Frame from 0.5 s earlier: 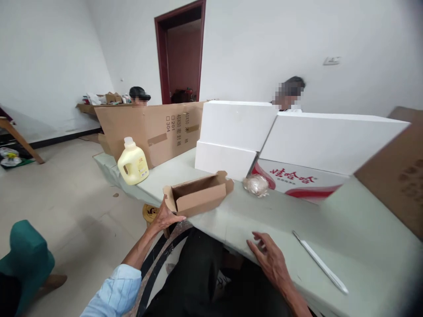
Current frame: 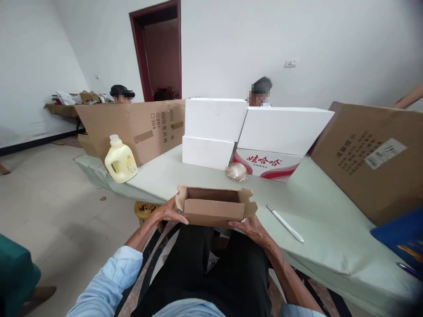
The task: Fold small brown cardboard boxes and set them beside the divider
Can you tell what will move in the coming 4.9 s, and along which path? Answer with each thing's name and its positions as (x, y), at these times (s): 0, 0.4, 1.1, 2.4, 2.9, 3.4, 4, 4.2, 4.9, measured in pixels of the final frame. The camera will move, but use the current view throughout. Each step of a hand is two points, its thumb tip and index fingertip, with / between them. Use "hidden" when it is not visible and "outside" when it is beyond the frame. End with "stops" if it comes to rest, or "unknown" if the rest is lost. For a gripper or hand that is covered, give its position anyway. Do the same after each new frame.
small brown cardboard box: (215, 207) (215, 209) (208, 218) (214, 209) (221, 212) (213, 203) (208, 203) (208, 202) (209, 196)
white utility knife: (286, 225) (286, 225) (286, 225) (286, 225) (286, 225) (286, 225) (286, 225) (281, 220) (272, 208)
left hand: (190, 221)/(192, 189) (187, 199)/(189, 189) (182, 206)/(185, 209) (191, 227)/(195, 191) (187, 219)/(188, 192) (194, 214)/(195, 182) (190, 214)/(189, 189) (192, 208)/(187, 186) (192, 212)/(193, 188)
right hand: (230, 218)/(232, 201) (231, 220)/(238, 201) (231, 211)/(231, 203) (236, 226)/(236, 230) (244, 198)/(247, 203) (237, 185)/(239, 192) (265, 208)/(264, 206) (280, 223)/(282, 224) (275, 210)/(272, 212)

